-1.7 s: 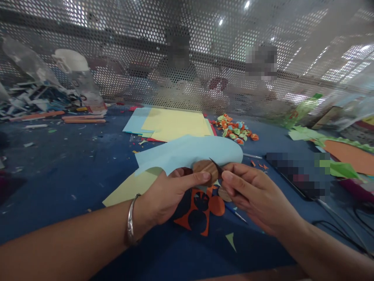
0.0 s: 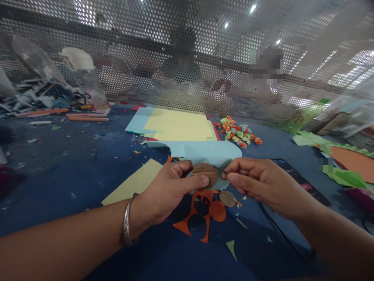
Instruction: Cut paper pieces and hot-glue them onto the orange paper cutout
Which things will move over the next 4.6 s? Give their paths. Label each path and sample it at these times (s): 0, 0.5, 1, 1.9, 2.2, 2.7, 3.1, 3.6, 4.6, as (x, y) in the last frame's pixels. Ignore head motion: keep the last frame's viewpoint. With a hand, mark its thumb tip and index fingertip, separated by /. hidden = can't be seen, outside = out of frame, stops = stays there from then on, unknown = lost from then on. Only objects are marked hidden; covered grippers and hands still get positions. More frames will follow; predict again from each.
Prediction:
left hand: (215, 178)/(217, 171) (214, 178)/(215, 171) (214, 180)/(214, 174) (214, 177)/(208, 171) (213, 176)/(211, 176) (214, 177)/(214, 178) (211, 178)/(214, 179) (210, 178)/(214, 179) (207, 181)/(214, 181)
right hand: (224, 175)/(226, 184) (223, 173)/(224, 181) (224, 175)/(224, 181) (223, 174)/(224, 178) (224, 175)/(224, 176) (225, 176)/(225, 179) stops

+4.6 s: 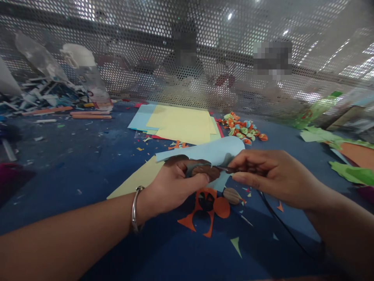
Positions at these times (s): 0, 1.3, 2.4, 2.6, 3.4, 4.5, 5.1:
light blue paper sheet with scalloped edge: (207, 150) (205, 150) (216, 146) (210, 139) (222, 165) stops
large round wooden disc: (206, 173) (205, 175) (206, 172) (196, 152) (227, 196) (223, 191) (224, 192)
small metal thread snips: (228, 169) (225, 173) (228, 158) (230, 154) (238, 172) (241, 186) (240, 182)
small light blue paper circle: hidden hidden hidden (183, 147) (219, 182) hidden hidden
left hand: (211, 178)/(218, 178) (206, 179)/(220, 183) (209, 178)/(222, 176) (202, 158)/(201, 167) (239, 200)/(231, 199) (235, 197)/(223, 191) (237, 193)/(216, 190)
right hand: (229, 175)/(229, 177) (227, 180)/(228, 181) (229, 165)/(227, 162) (233, 158)/(229, 157) (230, 194)/(231, 172) (243, 197)/(236, 191) (243, 192)/(236, 194)

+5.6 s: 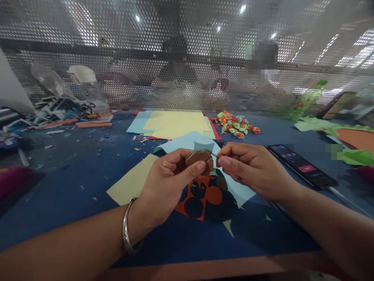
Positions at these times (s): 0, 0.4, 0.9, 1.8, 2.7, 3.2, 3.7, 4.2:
large round wooden disc: (199, 162) (198, 161) (200, 162) (202, 169) (202, 169) (203, 170) (203, 171) (188, 181)
small metal thread snips: (216, 155) (217, 156) (217, 158) (218, 152) (215, 160) (215, 163) (219, 152) (221, 144)
left hand: (208, 164)/(205, 164) (208, 164)/(208, 160) (212, 166)/(212, 163) (215, 175)/(210, 173) (214, 171)/(212, 178) (216, 174)/(214, 184) (215, 175)/(211, 179) (201, 190)/(192, 192)
right hand: (216, 159)/(221, 170) (216, 162)/(222, 170) (216, 161)/(222, 169) (216, 165)/(220, 161) (214, 172)/(217, 171) (215, 172)/(222, 176) (221, 155)/(223, 167) (222, 146)/(227, 155)

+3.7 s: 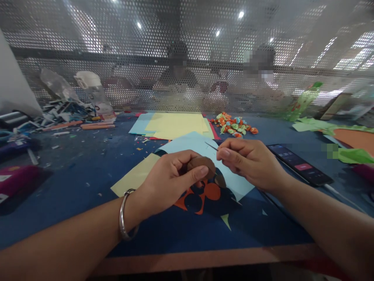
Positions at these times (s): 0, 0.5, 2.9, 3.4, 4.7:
light blue paper sheet with scalloped edge: (199, 146) (199, 146) hidden (147, 134) (147, 134)
large round wooden disc: (201, 167) (187, 178) (182, 183) (182, 183) (157, 184)
small metal thread snips: (215, 148) (217, 141) (214, 156) (214, 172) (223, 165)
left hand: (211, 169)/(208, 173) (199, 184)/(191, 187) unknown
right hand: (217, 150)/(219, 162) (218, 142)/(223, 152) (213, 159)/(221, 157) (219, 182)/(223, 176) (219, 171)/(227, 168)

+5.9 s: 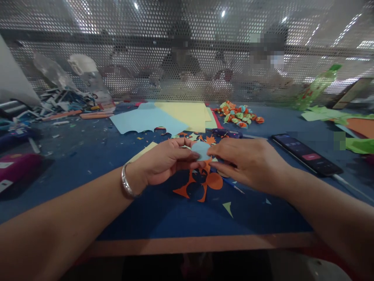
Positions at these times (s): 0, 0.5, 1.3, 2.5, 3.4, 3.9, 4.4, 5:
left hand: (199, 155)/(196, 149) (204, 154)/(208, 160) (207, 163)/(205, 155) (206, 158)/(197, 151) (199, 161)/(194, 152) (203, 156)/(201, 141) (209, 158)/(207, 152) (205, 150)/(197, 148)
right hand: (213, 161)/(209, 156) (210, 157)/(209, 160) (207, 162)/(212, 159) (206, 164)/(211, 159) (206, 162)/(212, 165) (209, 162)/(212, 164) (214, 160)/(220, 164) (208, 151)/(211, 151)

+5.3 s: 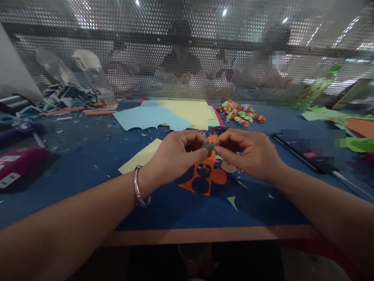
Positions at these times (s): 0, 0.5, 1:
left hand: (216, 152)/(209, 153) (207, 142)/(199, 143) (212, 143)/(209, 148)
right hand: (215, 149)/(216, 151) (213, 156)/(205, 155) (214, 148)/(214, 150)

